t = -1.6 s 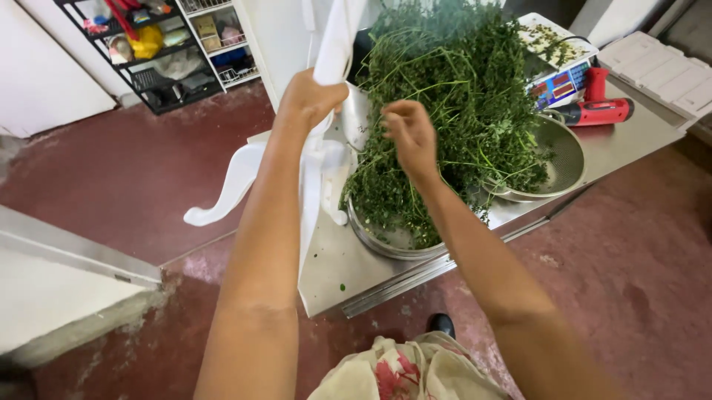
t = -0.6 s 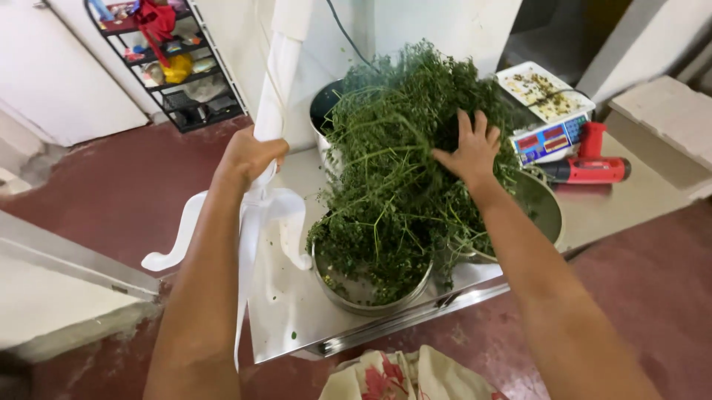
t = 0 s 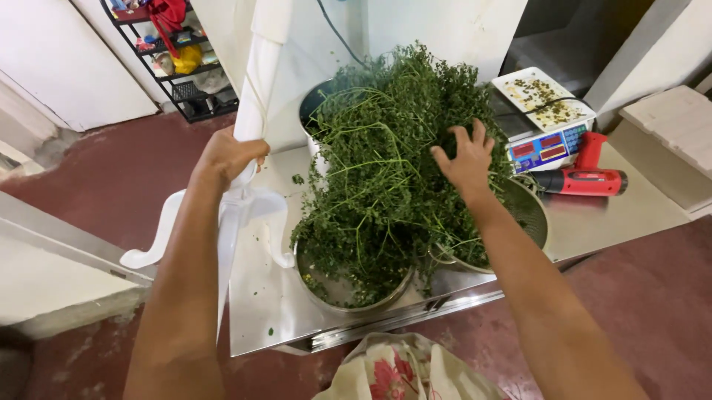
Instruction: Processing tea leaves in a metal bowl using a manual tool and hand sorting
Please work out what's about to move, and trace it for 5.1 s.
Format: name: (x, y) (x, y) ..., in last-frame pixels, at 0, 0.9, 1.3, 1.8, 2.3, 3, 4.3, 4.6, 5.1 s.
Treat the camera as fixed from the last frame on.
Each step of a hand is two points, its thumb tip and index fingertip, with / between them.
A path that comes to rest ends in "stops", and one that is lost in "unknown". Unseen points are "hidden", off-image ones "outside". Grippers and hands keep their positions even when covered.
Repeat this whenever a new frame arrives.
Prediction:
white pedestal fan: (248, 133) (234, 139) (239, 141) (240, 144) (240, 146) (238, 147) (231, 147) (235, 146) (225, 154)
left hand: (264, 152)/(261, 145) (251, 156)/(246, 152) (260, 154)/(254, 146) (259, 161)/(254, 155) (251, 171)/(247, 161) (249, 169)/(247, 169) (244, 171)/(241, 167) (245, 169)/(245, 162) (245, 164)/(235, 157)
right hand: (432, 149)/(452, 133) (448, 139)/(457, 142) (421, 149)/(449, 138) (449, 145)/(461, 141) (458, 146)/(470, 146) (458, 144)/(470, 148) (459, 151)/(467, 150) (460, 152)/(469, 147) (456, 152)/(468, 157)

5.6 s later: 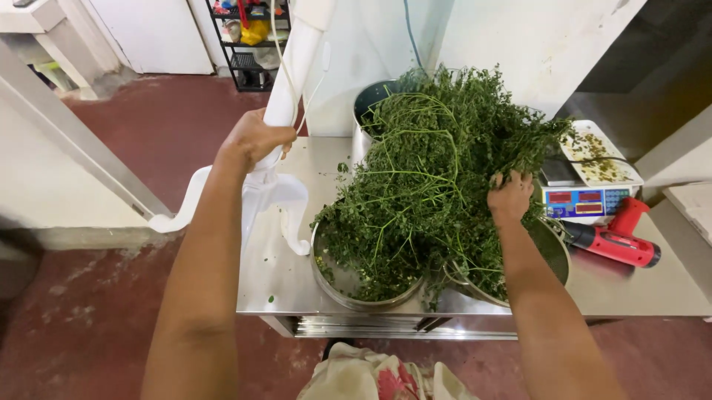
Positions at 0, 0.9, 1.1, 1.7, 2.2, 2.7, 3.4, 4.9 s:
bunch of green leafy stems: (439, 178) (439, 170) (439, 171) (439, 177) (439, 175) (434, 176) (429, 175) (469, 175)
left hand: (292, 135)/(284, 127) (291, 138)/(282, 132) (290, 140)/(282, 133) (292, 143)/(282, 137) (288, 143)/(280, 138) (283, 143)/(278, 139) (289, 146)/(282, 140) (287, 147)/(284, 143)
right hand: (499, 172)/(508, 181) (495, 173)/(503, 187) (497, 173)/(503, 184) (492, 176)/(501, 183) (499, 173)/(499, 172) (487, 177)/(499, 183) (456, 166)/(499, 161) (521, 181)/(517, 188)

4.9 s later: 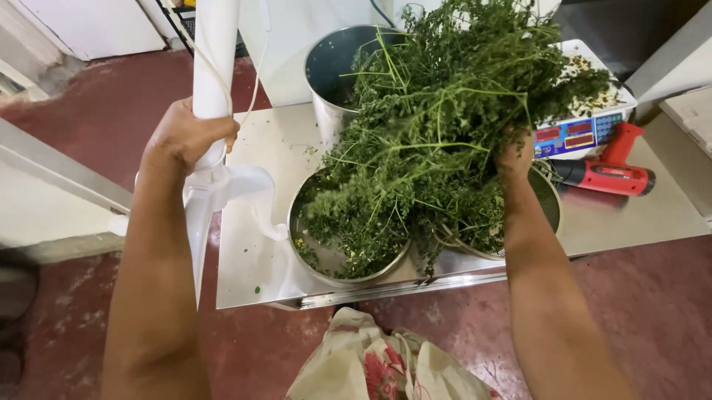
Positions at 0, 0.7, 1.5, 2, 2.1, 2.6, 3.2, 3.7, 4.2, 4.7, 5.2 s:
bunch of green leafy stems: (451, 124) (468, 125) hidden hidden hidden hidden hidden hidden hidden hidden hidden
right hand: (507, 122)/(504, 131) (546, 119)/(532, 119) unknown

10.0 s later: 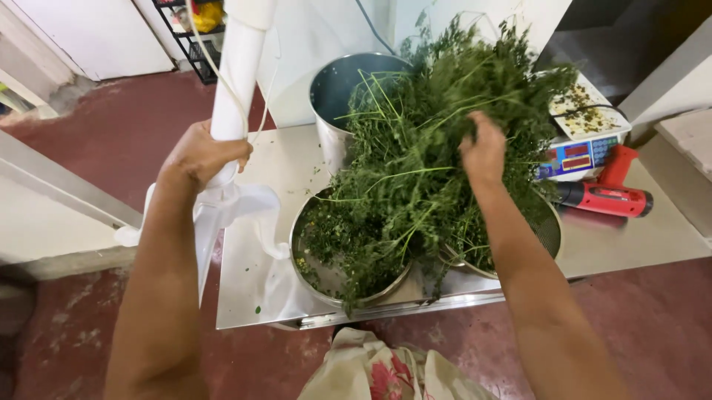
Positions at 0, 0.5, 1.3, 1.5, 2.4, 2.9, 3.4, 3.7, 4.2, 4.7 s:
right hand: (465, 138)/(465, 116) (451, 142)/(459, 113) (423, 202)/(433, 174) (417, 201)/(430, 165) (427, 207)/(430, 189) stops

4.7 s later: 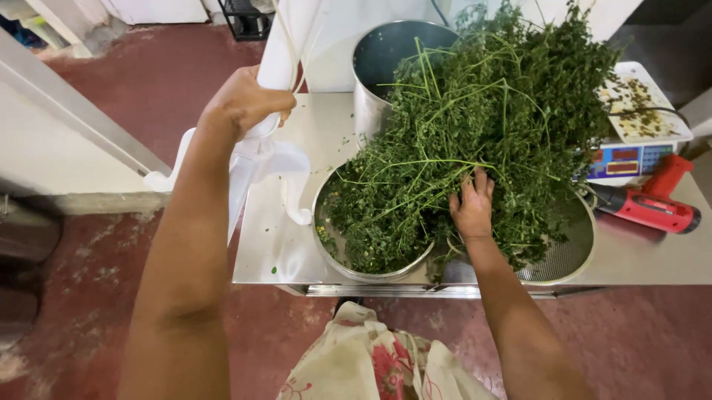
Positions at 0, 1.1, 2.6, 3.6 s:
left hand: (284, 109)/(284, 105) (299, 104)/(289, 94) (285, 113)/(274, 106) (286, 109)/(288, 106)
right hand: (457, 195)/(463, 177) (537, 162)/(547, 159) (522, 201)/(563, 204) (440, 156)/(488, 97)

